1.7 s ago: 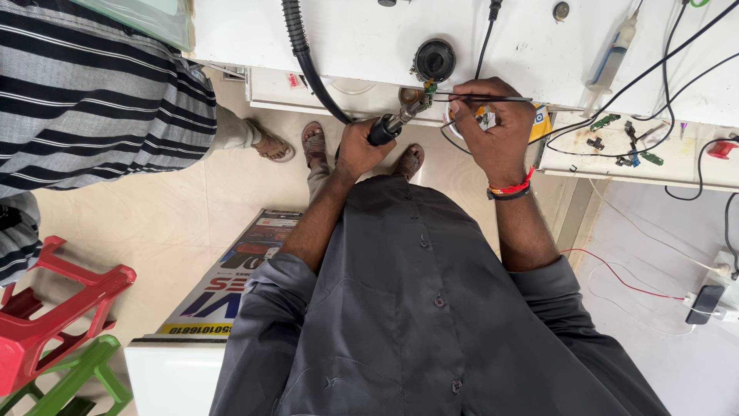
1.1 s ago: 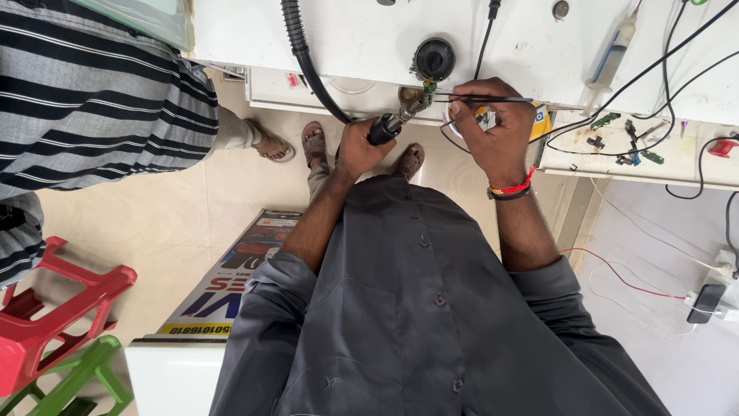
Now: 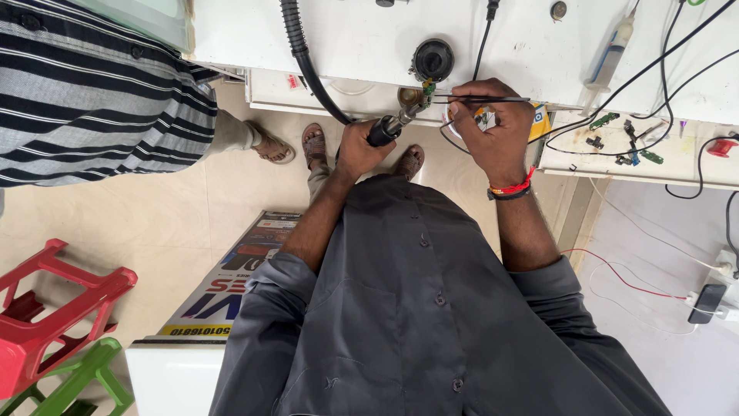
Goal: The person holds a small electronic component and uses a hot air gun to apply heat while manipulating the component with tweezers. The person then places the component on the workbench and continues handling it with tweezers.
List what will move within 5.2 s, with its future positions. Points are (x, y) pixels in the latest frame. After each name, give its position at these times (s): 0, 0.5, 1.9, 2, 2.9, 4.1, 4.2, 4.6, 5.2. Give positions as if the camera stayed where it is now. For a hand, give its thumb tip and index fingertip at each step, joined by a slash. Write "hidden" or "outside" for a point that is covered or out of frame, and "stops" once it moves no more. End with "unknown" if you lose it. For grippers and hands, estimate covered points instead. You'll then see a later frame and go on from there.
black tweezers: (482, 98) (483, 99) (481, 97) (483, 97) (492, 99) (484, 94) (484, 95) (483, 94) (508, 117)
right hand: (455, 103)/(456, 93) (456, 102)/(459, 92) (456, 101)/(458, 91) (456, 101)/(458, 91) (462, 103)/(466, 89) (455, 97)/(458, 88) (455, 98)/(458, 88) (455, 98)/(459, 88) (480, 121)/(486, 114)

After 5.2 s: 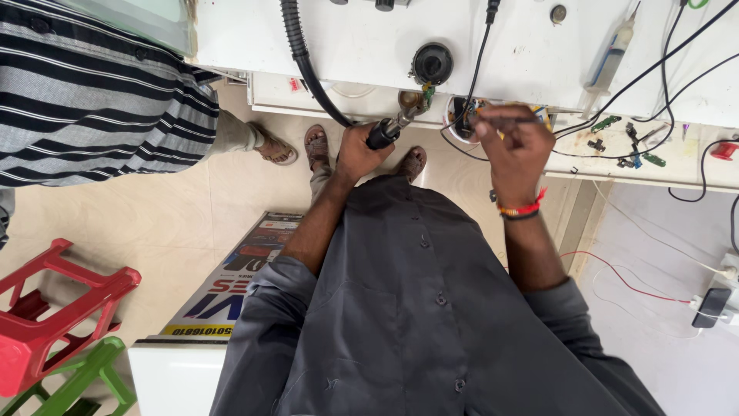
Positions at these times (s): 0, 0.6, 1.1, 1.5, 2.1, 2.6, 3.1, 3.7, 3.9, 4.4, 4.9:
black tweezers: (508, 118) (458, 178) (447, 180) (446, 181) (445, 182) (446, 183) (446, 183) (476, 132) stops
right hand: (480, 122)/(485, 115) (440, 187)/(442, 177) (432, 187)/(432, 179) (431, 187)/(430, 178) (432, 188)/(432, 179) (432, 189)/(432, 180) (431, 189)/(431, 180) (461, 130)/(471, 114) (456, 129)/(463, 116) stops

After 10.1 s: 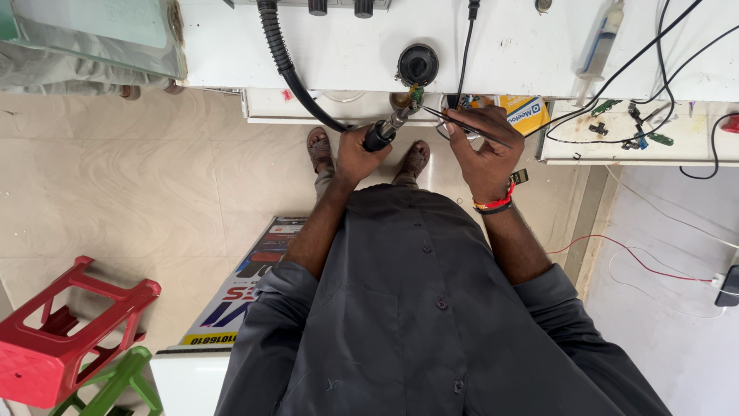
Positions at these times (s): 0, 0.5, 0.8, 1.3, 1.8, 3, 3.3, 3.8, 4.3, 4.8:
black tweezers: (464, 126) (464, 125) (463, 125) (467, 125) (483, 145) (463, 132) stops
right hand: (447, 124)/(454, 111) (446, 124)/(453, 112) (446, 124)/(454, 110) (449, 124)/(456, 110) (463, 139)/(469, 125) (448, 129)/(455, 113) stops

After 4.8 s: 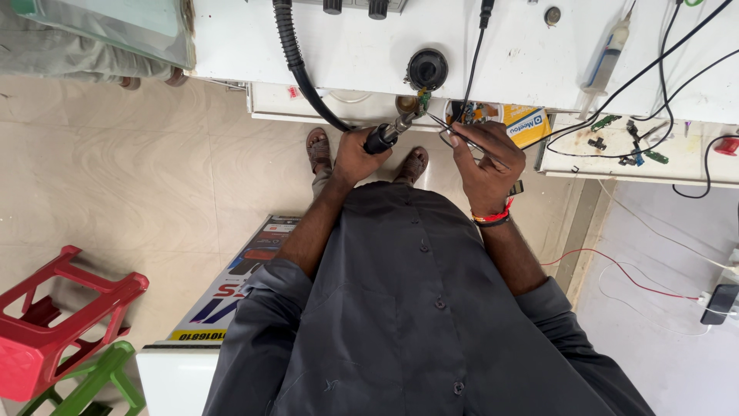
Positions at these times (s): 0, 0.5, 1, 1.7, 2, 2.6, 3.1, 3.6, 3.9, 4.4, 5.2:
hot air gun handpiece: (385, 135) (387, 136) (387, 136) (386, 137) (387, 136) (386, 137) (388, 139) (391, 139) (387, 138) (317, 163) (265, 112)
black tweezers: (465, 139) (465, 139) (465, 138) (465, 137) (464, 137) (468, 136) (525, 105) (543, 87) (540, 87) (540, 83) hidden
left hand: (387, 147)/(383, 144) (389, 149)/(384, 144) (390, 149)/(383, 147) (389, 148)/(384, 146) (389, 149)/(384, 145) (389, 148)/(385, 145) (392, 150)/(386, 143) (397, 148)/(384, 142) (392, 147)/(384, 140) (341, 169)/(330, 171) (288, 159)/(277, 131)
right hand: (453, 137)/(458, 122) (453, 137)/(459, 122) (451, 134)/(456, 120) (450, 135)/(457, 119) (452, 136)/(458, 119) (456, 135)/(464, 121) (504, 97)/(509, 90) (523, 85)/(522, 85) (523, 86)/(521, 85) (521, 81)/(518, 79) outside

